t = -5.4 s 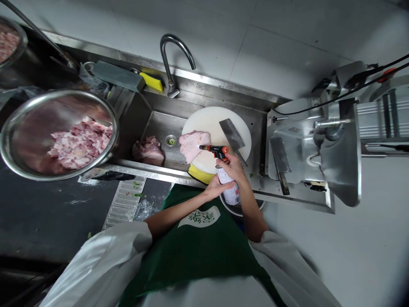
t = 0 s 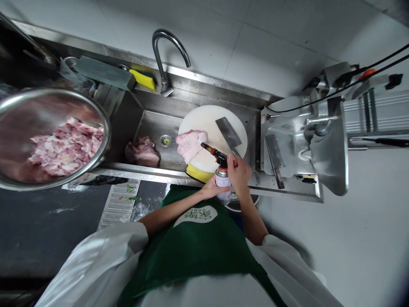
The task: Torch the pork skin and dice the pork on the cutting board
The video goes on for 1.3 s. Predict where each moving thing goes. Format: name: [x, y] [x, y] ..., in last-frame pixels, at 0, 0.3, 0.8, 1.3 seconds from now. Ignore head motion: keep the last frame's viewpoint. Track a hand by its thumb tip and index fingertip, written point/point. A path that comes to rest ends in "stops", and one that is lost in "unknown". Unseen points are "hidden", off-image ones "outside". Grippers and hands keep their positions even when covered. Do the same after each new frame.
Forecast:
butane torch with white canister: [222, 177] [222, 177] [224, 175] [229, 163]
left hand: [232, 191]/[227, 178] [232, 189]/[227, 178] [234, 186]/[228, 176] [236, 165]/[234, 163]
right hand: [228, 155]/[231, 166] [228, 157]/[230, 163] [231, 160]/[233, 155] [226, 178]/[234, 162]

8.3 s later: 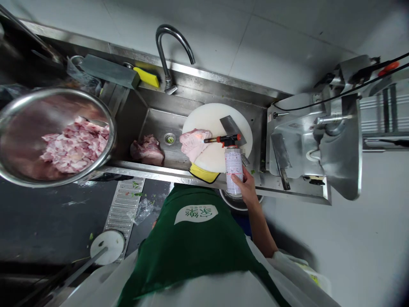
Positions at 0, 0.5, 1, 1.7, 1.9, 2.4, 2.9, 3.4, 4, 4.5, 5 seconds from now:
butane torch with white canister: [233, 161] [223, 171] [218, 171] [222, 172] [223, 172] [225, 169] [228, 168] [280, 115] [266, 108] stops
right hand: [231, 175]/[234, 164] [222, 189]/[230, 167] [217, 191]/[227, 168] [239, 171]/[238, 171] [243, 167]/[237, 177] [245, 162]/[238, 175] unknown

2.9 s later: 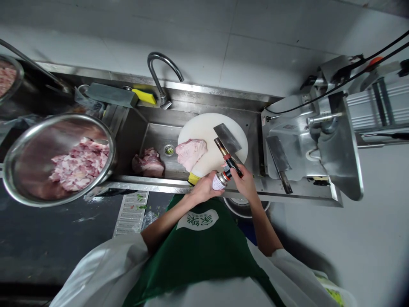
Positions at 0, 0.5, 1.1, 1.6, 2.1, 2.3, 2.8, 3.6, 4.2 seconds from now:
butane torch with white canister: [224, 176] [270, 120] [259, 113] stops
left hand: [224, 191]/[220, 175] [212, 182]/[212, 181] [198, 175]/[197, 174] [194, 161]/[186, 153] [192, 166]/[183, 157] [189, 168]/[183, 159] [188, 165]/[184, 159] [193, 150]/[195, 153] [198, 151]/[196, 154]

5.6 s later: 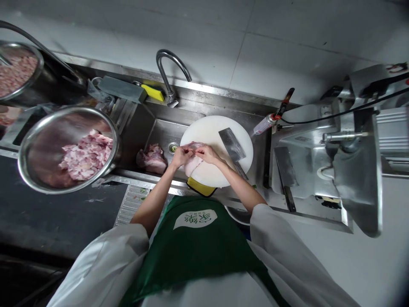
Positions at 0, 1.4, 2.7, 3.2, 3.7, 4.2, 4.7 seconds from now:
left hand: [192, 152]/[194, 154] [184, 156]/[182, 158] [142, 191]/[141, 190] [147, 217]/[149, 217] [190, 169]/[189, 166] [192, 172]/[191, 171] [194, 166]/[192, 162]
right hand: [196, 154]/[195, 156] [197, 158]/[195, 159] [202, 165]/[200, 168] [195, 162]/[195, 162] [198, 164]/[199, 168] [196, 164]/[194, 162] [195, 161]/[193, 164]

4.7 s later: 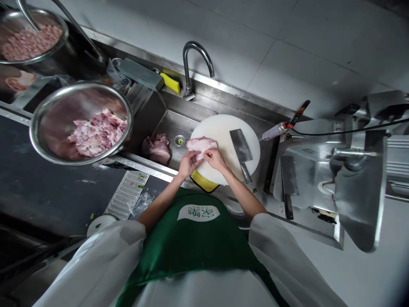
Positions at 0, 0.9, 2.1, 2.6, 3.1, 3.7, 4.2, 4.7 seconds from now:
left hand: [202, 160]/[200, 156] [200, 153]/[197, 161] [188, 157]/[190, 160] [192, 163]/[192, 160] [161, 174]/[160, 170] [161, 174]/[164, 170] [164, 148]/[164, 149] [170, 129]/[170, 125]
right hand: [204, 155]/[202, 158] [204, 152]/[202, 152] [203, 155]/[204, 154] [191, 160]/[191, 163] [182, 166]/[177, 169] [160, 174]/[161, 177] [211, 100]/[213, 97] [186, 62]/[189, 58]

